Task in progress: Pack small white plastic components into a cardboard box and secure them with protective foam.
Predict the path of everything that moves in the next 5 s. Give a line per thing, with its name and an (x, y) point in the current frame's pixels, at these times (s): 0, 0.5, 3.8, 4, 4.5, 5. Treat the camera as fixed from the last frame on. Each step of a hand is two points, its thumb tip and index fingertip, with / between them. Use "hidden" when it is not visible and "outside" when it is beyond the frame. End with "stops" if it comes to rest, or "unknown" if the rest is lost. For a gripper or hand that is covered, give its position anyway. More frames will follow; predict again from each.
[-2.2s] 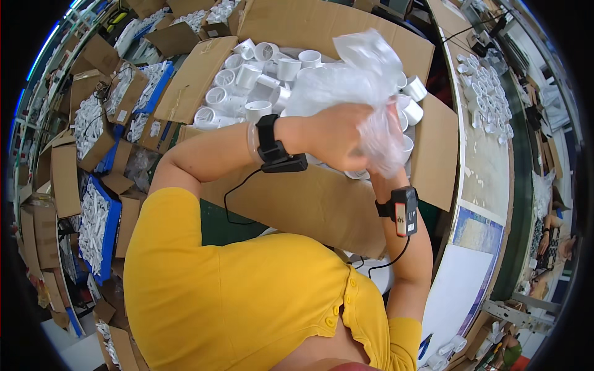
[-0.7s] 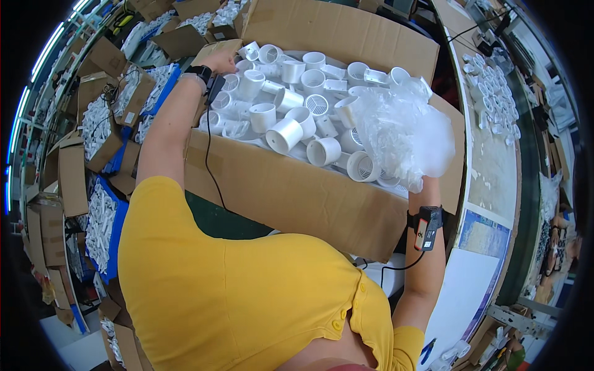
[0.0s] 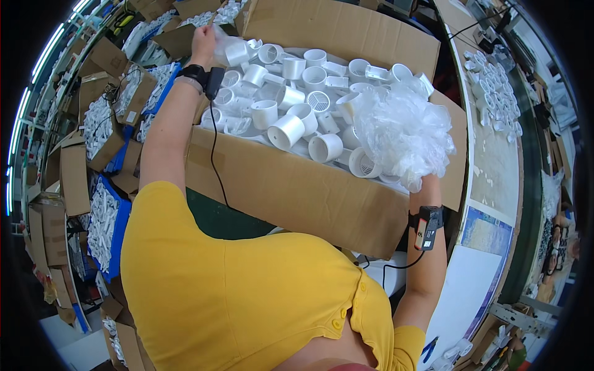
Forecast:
crumpled bunch of translucent plastic wrap: (404, 132) (397, 135) hidden (401, 139) (399, 139) (376, 148)
thin translucent plastic sheet: (223, 46) hidden (209, 114) (204, 115) (204, 100) (289, 80)
left hand: (212, 26)/(213, 29) (224, 80)/(225, 77) (214, 109)/(209, 110) (214, 106)/(210, 107) (185, 78)/(184, 81) (256, 51)/(250, 46)

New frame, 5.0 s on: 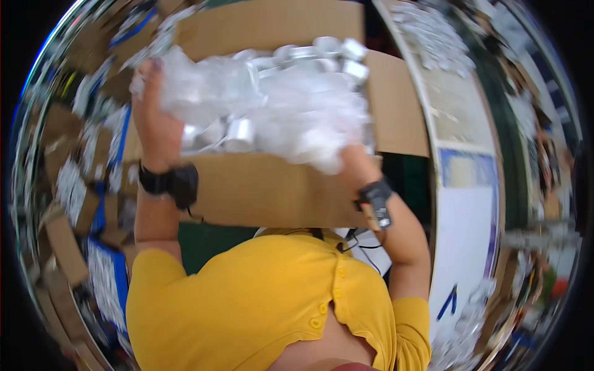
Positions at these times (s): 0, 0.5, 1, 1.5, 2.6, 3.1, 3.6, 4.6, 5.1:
crumpled bunch of translucent plastic wrap: (314, 119) (415, 169) (451, 269) (469, 351) outside outside outside (91, 346) (94, 351)
thin translucent plastic sheet: (204, 87) (445, 156) hidden hidden hidden hidden hidden hidden hidden
left hand: (167, 73)/(162, 71) (421, 165)/(428, 148) (459, 267)/(464, 238) (471, 360)/(478, 336) outside outside outside (93, 346)/(85, 343) (98, 349)/(91, 345)
right hand: (336, 108)/(316, 97) (434, 169)/(431, 155) (450, 272)/(466, 272) (472, 349)/(471, 354) outside outside outside (93, 347)/(90, 341) (92, 355)/(89, 342)

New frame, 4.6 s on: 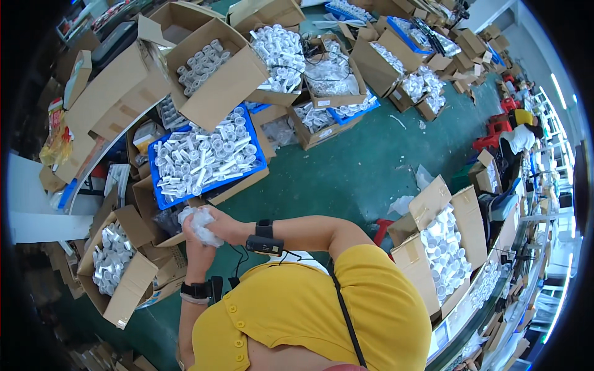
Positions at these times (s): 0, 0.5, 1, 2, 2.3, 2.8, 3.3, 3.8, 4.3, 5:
crumpled bunch of translucent plastic wrap: (200, 225) (189, 229) (170, 228) (176, 212) (197, 179) (216, 147) (187, 163) (164, 233) (158, 274) (155, 321)
left hand: (216, 236)/(197, 216) (201, 233)/(188, 216) (180, 230)/(173, 217) (184, 216)/(170, 195) (203, 188)/(192, 167) (220, 154)/(209, 137) (198, 169)/(175, 158) (177, 237)/(156, 232) (164, 272)/(154, 272) (158, 321)/(150, 321)
right hand: (201, 228)/(195, 212) (191, 236)/(188, 209) (172, 239)/(163, 219) (167, 215)/(172, 199) (189, 177)/(193, 159) (210, 149)/(206, 139) (190, 170)/(183, 159) (166, 239)/(163, 231) (161, 286)/(155, 276) (158, 320)/(157, 322)

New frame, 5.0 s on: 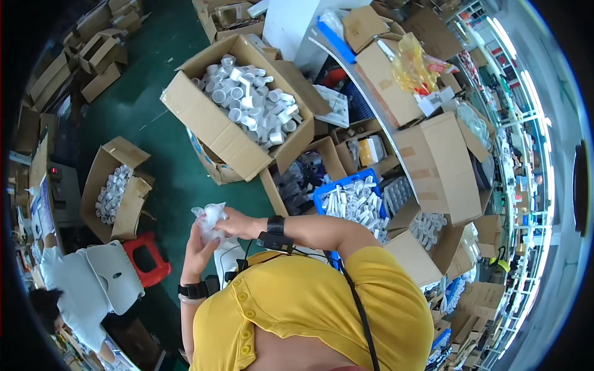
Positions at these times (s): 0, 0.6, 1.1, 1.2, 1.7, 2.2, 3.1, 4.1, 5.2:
crumpled bunch of translucent plastic wrap: (211, 221) (177, 180) (204, 157) (212, 155) (215, 152) (235, 146) (190, 115) (177, 39) outside
left hand: (219, 239)/(208, 213) (140, 217)/(139, 202) (137, 220)/(138, 215) (138, 220)/(139, 216) (143, 228)/(145, 225) (138, 239)/(140, 235) (120, 171)/(121, 169) (114, 55)/(116, 56) (101, 45)/(102, 46)
right hand: (212, 224)/(205, 216) (178, 177)/(177, 172) (203, 157)/(203, 156) (210, 156)/(212, 153) (221, 154)/(213, 143) (240, 149)/(234, 133) (191, 116)/(193, 112) (176, 38)/(180, 39) outside

